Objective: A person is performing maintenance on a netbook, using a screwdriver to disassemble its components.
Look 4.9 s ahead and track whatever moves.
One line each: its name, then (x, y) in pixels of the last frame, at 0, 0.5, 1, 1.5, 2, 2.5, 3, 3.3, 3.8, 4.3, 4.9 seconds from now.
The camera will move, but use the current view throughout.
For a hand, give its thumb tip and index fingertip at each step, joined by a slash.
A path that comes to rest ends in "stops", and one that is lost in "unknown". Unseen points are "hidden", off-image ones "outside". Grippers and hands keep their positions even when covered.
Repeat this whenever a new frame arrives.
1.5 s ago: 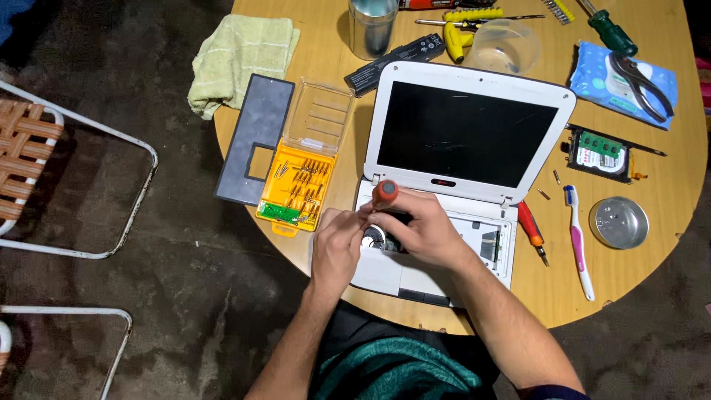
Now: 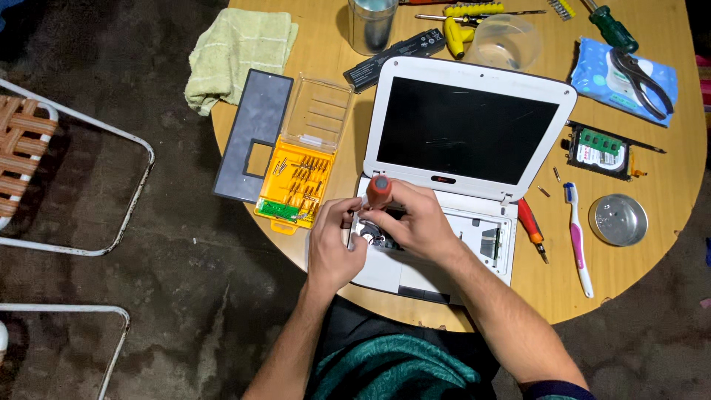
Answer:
long screwdriver with red-orange handle: (378, 196) (376, 195) (393, 188) (388, 193) (473, 232) outside outside outside outside outside outside
left hand: (353, 234)/(357, 201) (349, 230)/(357, 213) (363, 216)/(364, 224) (363, 216)/(365, 220) (388, 222)/(393, 221) (639, 329)/(637, 315) (614, 286)/(613, 281) (610, 285)/(610, 283) (612, 285)/(610, 283) (605, 287)/(609, 288) (604, 275)/(613, 261)
right hand: (360, 212)/(370, 209) (356, 212)/(374, 209) (360, 215)/(365, 205) (362, 213)/(371, 208) (414, 229)/(410, 225) outside outside outside/(704, 275) outside outside outside

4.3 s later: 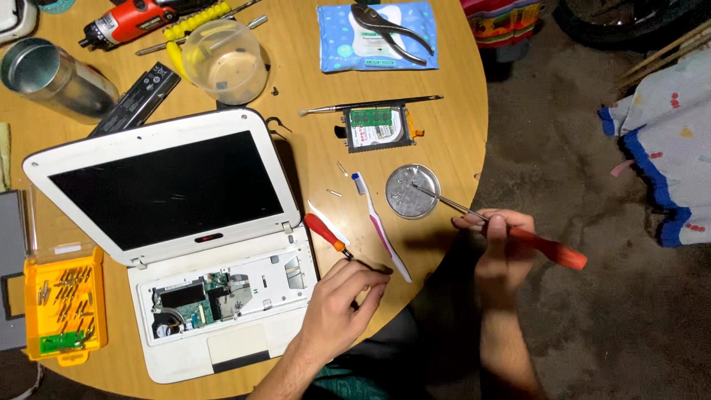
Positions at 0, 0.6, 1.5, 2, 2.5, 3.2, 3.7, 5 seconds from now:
long screwdriver with red-orange handle: (520, 236) (540, 249) (344, 294) (337, 304) (346, 306) (303, 303) (257, 304) (185, 287)
tiny screw: hidden (396, 219) (205, 322) (194, 329) (201, 331) (191, 338) (157, 329) (106, 304)
left hand: (383, 283)/(386, 282) (368, 278)/(370, 261) (184, 331)/(195, 321) (171, 343)/(182, 334) (179, 347)/(187, 338) (171, 364)/(148, 322) (136, 356)/(120, 343) (142, 350)/(135, 340)
right hand: (500, 216)/(492, 219) (525, 239)/(508, 241) (337, 286)/(323, 292) (326, 297)/(316, 302) (331, 301)/(326, 302) (289, 301)/(288, 303) (237, 307)/(248, 299) (159, 288)/(176, 281)

